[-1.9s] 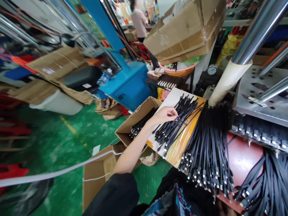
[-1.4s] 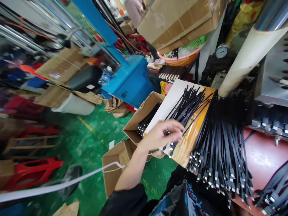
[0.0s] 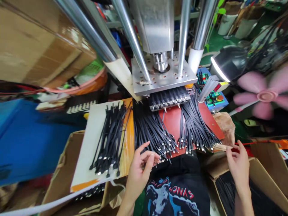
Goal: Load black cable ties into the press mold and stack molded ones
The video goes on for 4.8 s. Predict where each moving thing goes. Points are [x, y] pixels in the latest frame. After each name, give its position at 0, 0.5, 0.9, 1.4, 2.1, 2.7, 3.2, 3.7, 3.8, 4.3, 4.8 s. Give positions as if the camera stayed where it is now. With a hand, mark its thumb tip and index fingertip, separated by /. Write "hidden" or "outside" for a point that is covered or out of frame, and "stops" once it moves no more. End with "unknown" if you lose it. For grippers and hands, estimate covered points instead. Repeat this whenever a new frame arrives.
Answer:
bunch of black cable ties: [169, 97] [169, 97] [169, 97] [169, 97] [164, 96] [173, 129] [181, 152] [162, 169] [148, 166] [101, 141] [111, 137]
black cable tie: hidden hidden hidden hidden hidden hidden hidden hidden hidden [79, 148] [95, 145]
left hand: [153, 154]/[149, 143] [136, 146]/[136, 141] [131, 143]/[131, 141] [132, 143]/[132, 140] [130, 144]/[132, 140] [157, 149]/[186, 132] [188, 161]/[189, 173] [159, 206]/[162, 204] [144, 195]/[154, 190] [100, 166]/[98, 154] [99, 145]/[100, 144]
right hand: [227, 147]/[238, 141] [208, 122]/[208, 118] [204, 121]/[204, 121] [205, 115]/[204, 115] [158, 80]/[159, 76] [183, 114]/[181, 118] [257, 114]/[257, 110] [167, 154]/[163, 151] [148, 148]/[153, 147] [124, 136]/[132, 129] [168, 148]/[172, 145]

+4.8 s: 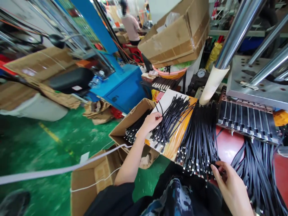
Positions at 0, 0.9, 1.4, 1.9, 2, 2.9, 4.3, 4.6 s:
black cable tie: [162, 116] [156, 113] hidden hidden hidden hidden hidden hidden
pair of black cable ties: hidden hidden hidden [227, 166] [226, 167] [243, 172] [229, 142] [229, 112]
left hand: [162, 118]/[162, 118] [158, 112]/[154, 112] [213, 163]/[221, 174] [233, 168]/[231, 176] [232, 167]/[229, 174] [254, 170]/[252, 163] [234, 115]/[233, 117] [224, 101]/[225, 97]
right hand: [212, 167]/[214, 166] [215, 172]/[215, 174] unknown

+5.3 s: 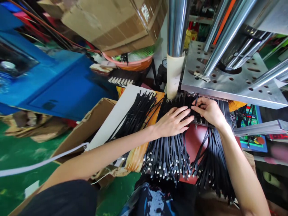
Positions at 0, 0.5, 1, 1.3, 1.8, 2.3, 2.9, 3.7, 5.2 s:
pair of black cable ties: [190, 105] [192, 107] [194, 110] stops
pair of black cable ties: hidden hidden hidden hidden hidden [188, 168] [206, 166] [205, 176] [201, 110]
left hand: [187, 126]/[192, 117] [194, 112]/[194, 99] [178, 117]/[173, 118] [168, 134]/[163, 140] [171, 145]/[159, 149] [190, 163]/[184, 172] [207, 194]/[202, 184] [218, 177]/[211, 175] [193, 126]/[199, 119]
right hand: [190, 106]/[192, 105] [200, 105]/[195, 96] [208, 127]/[210, 125] [210, 155]/[210, 161] [214, 174]/[216, 182] [188, 184]/[190, 196] [199, 179]/[196, 190] [202, 176]/[195, 176] [199, 103]/[200, 106]

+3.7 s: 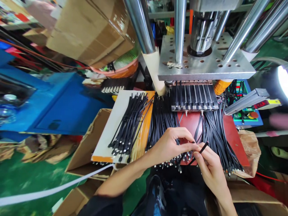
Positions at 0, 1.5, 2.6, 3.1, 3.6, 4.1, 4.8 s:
pair of black cable ties: [196, 152] [188, 98] [187, 100] [188, 95] stops
left hand: [202, 148]/[198, 149] [183, 114]/[187, 106] [189, 84]/[189, 85] [183, 170]/[184, 153] [173, 138]/[171, 141] [167, 131]/[165, 140] [193, 178]/[192, 187]
right hand: [194, 153]/[188, 155] [184, 91]/[187, 95] [193, 78]/[187, 75] [187, 153]/[187, 158] [197, 140]/[200, 146] [201, 160]/[207, 169] [194, 150]/[190, 155]

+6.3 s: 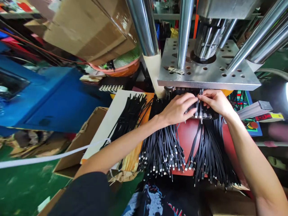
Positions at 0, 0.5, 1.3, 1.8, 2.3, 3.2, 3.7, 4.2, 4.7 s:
pair of black cable ties: hidden hidden hidden hidden hidden [198, 157] [192, 159] [194, 153] [212, 111]
left hand: [196, 108]/[198, 99] [200, 124]/[202, 113] [199, 91]/[197, 92] [159, 137]/[156, 143] [177, 156]/[175, 164] [205, 161]/[206, 157] [208, 159]/[201, 156] [212, 145]/[205, 145] [201, 94]/[199, 97]
right hand: [196, 95]/[200, 101] [196, 94]/[199, 94] [204, 86]/[198, 82] [196, 149]/[200, 153] [198, 147]/[200, 152] [192, 169]/[187, 172] [193, 164]/[190, 169] [192, 157]/[192, 165] [217, 113]/[222, 120]

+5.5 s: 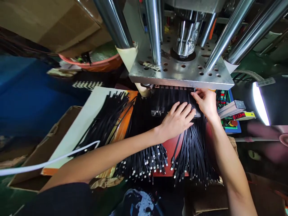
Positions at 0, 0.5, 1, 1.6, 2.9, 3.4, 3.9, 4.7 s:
left hand: [191, 123]/[194, 111] [192, 101]/[192, 92] [189, 89]/[188, 89] [190, 87]/[191, 86] [140, 172]/[139, 180] [141, 172]/[139, 179] [139, 179]/[139, 179] [128, 187]/[129, 191]
right hand: [193, 94]/[193, 93] [199, 99]/[192, 91] [196, 87]/[192, 84] [200, 99]/[193, 88] [198, 171]/[200, 174] [200, 172]/[202, 173] [191, 198]/[189, 191] [204, 122]/[196, 111]

